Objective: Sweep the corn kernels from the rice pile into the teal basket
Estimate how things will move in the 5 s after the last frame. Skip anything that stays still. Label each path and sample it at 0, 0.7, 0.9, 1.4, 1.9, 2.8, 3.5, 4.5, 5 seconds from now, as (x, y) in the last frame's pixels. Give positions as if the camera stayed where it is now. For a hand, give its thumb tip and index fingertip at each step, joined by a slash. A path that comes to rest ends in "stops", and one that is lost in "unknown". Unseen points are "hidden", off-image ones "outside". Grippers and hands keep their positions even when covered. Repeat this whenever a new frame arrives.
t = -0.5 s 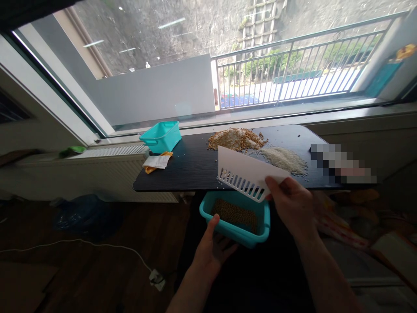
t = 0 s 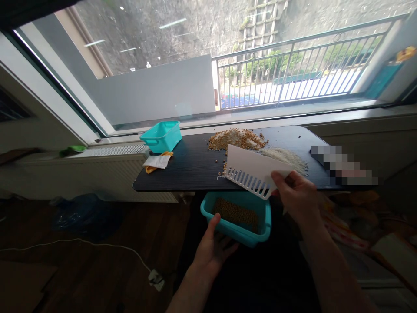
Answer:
white slotted plastic scraper: (254, 170) (265, 163) (257, 164) (253, 169) (252, 164) (234, 160) (236, 165) (242, 164) (255, 177)
right hand: (270, 172)/(272, 175) (281, 165)/(283, 168) (273, 165)/(274, 166) (270, 169)/(273, 172) (271, 164)/(273, 168) (255, 157)/(257, 161) (256, 161)/(259, 166) (262, 161)/(267, 167) (276, 174)/(280, 181)

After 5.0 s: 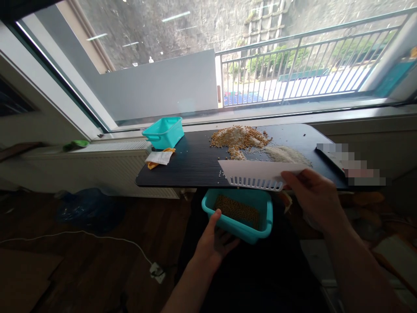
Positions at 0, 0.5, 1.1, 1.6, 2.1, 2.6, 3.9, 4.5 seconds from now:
white slotted plastic scraper: (259, 175) (274, 165) (258, 167) (290, 158) (264, 155) (262, 155) (267, 161) (275, 171)
teal basket with corn kernels: (237, 214) (239, 216) (242, 217) (250, 213) stops
left hand: (218, 209)/(226, 212) (219, 210)/(227, 215) (222, 212)/(230, 217) (229, 206)/(238, 211) stops
right hand: (280, 172)/(284, 179) (291, 173)/(291, 178) (274, 170)/(274, 170) (306, 160)/(307, 161) (285, 157)/(286, 160) (283, 156)/(286, 159) (290, 161)/(295, 166) (300, 169)/(305, 173)

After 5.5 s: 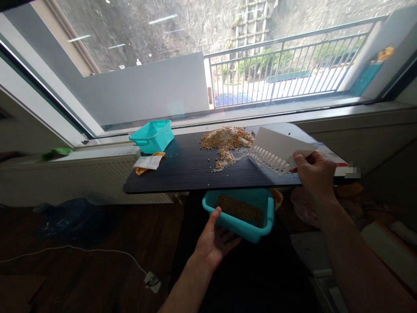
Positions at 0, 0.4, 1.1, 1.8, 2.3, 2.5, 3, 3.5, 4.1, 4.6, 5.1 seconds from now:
white slotted plastic scraper: (278, 150) (264, 152) (233, 145) (211, 150) (213, 156) (215, 159) (215, 156) (208, 177) (232, 169) stops
teal basket with corn kernels: (238, 213) (238, 213) (236, 215) (236, 213) (236, 213) (236, 213) (232, 214) (224, 214) (228, 215) (225, 214) (225, 213)
left hand: (217, 207)/(228, 214) (217, 208)/(227, 213) (215, 208)/(226, 214) (215, 208)/(226, 212) (216, 207)/(227, 212) (216, 207)/(227, 212) (211, 208)/(223, 214) (205, 209)/(217, 214) stops
right hand: (293, 152)/(294, 156) (279, 153)/(280, 156) (248, 144)/(250, 149) (224, 146)/(229, 150) (230, 151)/(233, 153) (231, 152)/(234, 153) (233, 151)/(236, 152) (228, 173)/(229, 175) (251, 174)/(250, 169) (252, 175)/(253, 172) (253, 177)/(253, 174)

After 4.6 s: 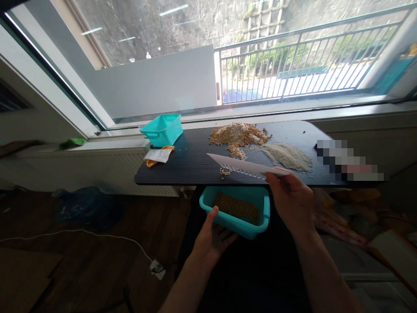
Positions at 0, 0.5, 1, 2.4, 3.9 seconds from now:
white slotted plastic scraper: (245, 167) (246, 169) (248, 170) (245, 162) (252, 162)
right hand: (268, 173)/(267, 170) (269, 175)/(268, 172) (271, 173)/(269, 176) (267, 164)/(269, 171) (276, 164)/(278, 171)

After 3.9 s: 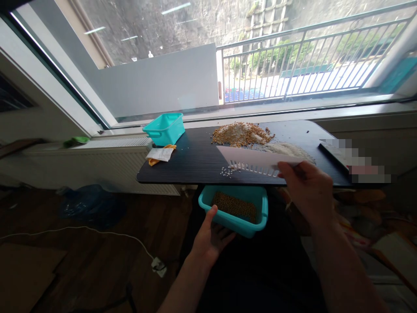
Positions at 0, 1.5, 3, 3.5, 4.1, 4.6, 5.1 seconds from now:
white slotted plastic scraper: (255, 162) hidden (252, 166) (253, 169) (261, 150) (264, 156) (269, 160)
teal basket with corn kernels: (233, 209) (243, 210) (241, 210) (242, 211) (243, 212) stops
left hand: (215, 205)/(223, 209) (220, 204)/(230, 209) (221, 204)/(231, 209) (221, 204)/(231, 209) (222, 205)/(231, 210) stops

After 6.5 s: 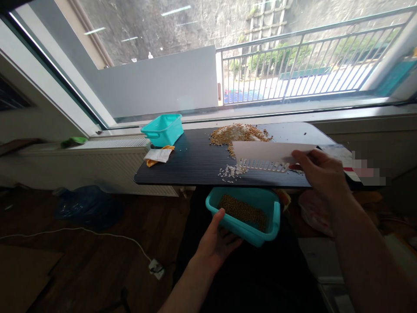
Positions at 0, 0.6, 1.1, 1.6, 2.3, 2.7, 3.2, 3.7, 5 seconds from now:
white slotted plastic scraper: (269, 156) (272, 157) (270, 158) (275, 162) (276, 154) (257, 170) (236, 168) (251, 163) (276, 143)
right hand: (290, 151)/(291, 154) (293, 153)/(295, 155) (293, 154)/(293, 156) (297, 158)/(299, 161) (297, 153)/(299, 157) (282, 163)/(285, 169) (255, 164)/(254, 166) (267, 164)/(267, 167) (293, 144)/(293, 147)

